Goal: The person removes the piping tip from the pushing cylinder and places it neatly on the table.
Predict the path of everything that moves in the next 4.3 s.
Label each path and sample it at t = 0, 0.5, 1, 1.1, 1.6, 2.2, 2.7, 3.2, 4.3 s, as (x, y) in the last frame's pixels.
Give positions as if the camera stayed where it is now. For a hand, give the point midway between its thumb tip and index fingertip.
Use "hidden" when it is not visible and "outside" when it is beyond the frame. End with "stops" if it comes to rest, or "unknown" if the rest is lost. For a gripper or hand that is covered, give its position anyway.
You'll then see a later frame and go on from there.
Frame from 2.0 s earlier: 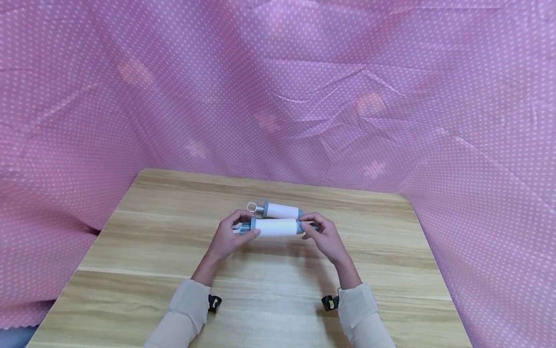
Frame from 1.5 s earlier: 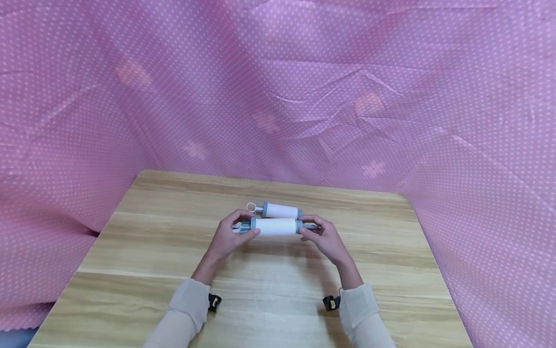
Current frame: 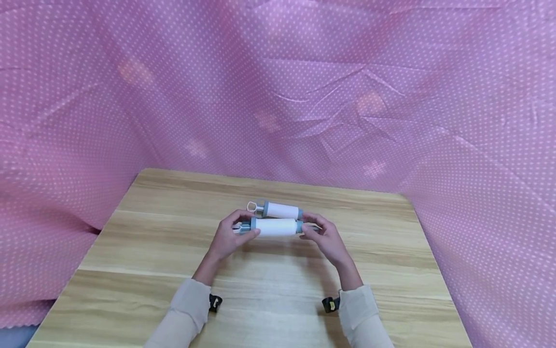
white piping cylinder with plunger: (272, 227) (273, 228) (272, 229) (273, 228) (270, 225) (269, 225) (266, 224) (261, 230) (242, 231)
left hand: (253, 223) (254, 223) (254, 224) (253, 224) (253, 222) (252, 222) (250, 222) (242, 224) (223, 226)

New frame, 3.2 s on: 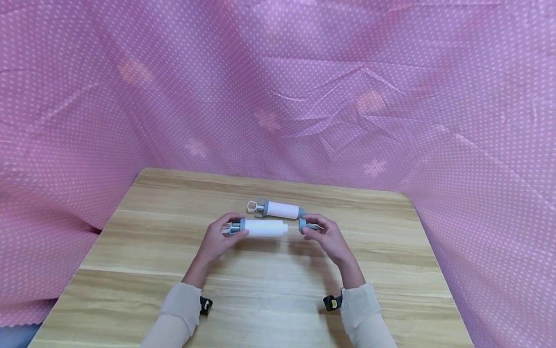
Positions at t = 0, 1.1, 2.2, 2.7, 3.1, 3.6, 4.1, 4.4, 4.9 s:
white piping cylinder with plunger: (260, 228) (241, 229) (227, 225) (228, 229) (228, 228) (228, 234) stops
left hand: (242, 223) (224, 225) (212, 223) (211, 224) (211, 218) (212, 209) (227, 206) (237, 206) (252, 214)

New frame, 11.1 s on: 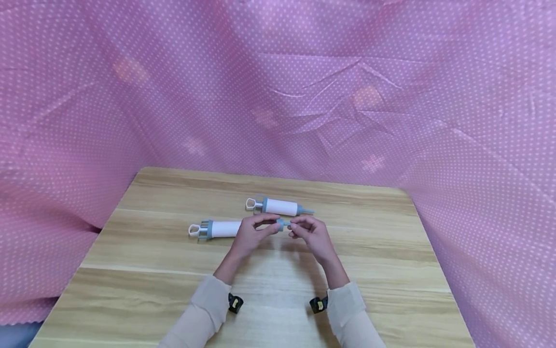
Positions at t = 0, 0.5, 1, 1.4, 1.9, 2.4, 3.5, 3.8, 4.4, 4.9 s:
blue-gray screw ring: (281, 223) (280, 222) (282, 222) (283, 222) (285, 223) (283, 222) (288, 225) (292, 224) (306, 225) (308, 227)
right hand: (287, 224) (284, 223) (285, 222) (284, 223) (285, 223) (285, 220) (286, 221) (290, 222) (302, 223) (304, 224)

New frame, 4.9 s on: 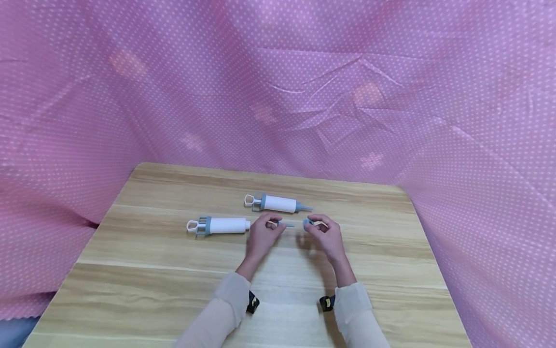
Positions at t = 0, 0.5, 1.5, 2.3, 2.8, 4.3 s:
blue-gray piping tip: (287, 225) (286, 227) (287, 230) (286, 231) (287, 233) (288, 244)
left hand: (280, 222) (280, 223) (280, 226) (278, 227) (278, 226) (256, 199)
right hand: (303, 221) (302, 222) (302, 227) (301, 228) (301, 227) (296, 207)

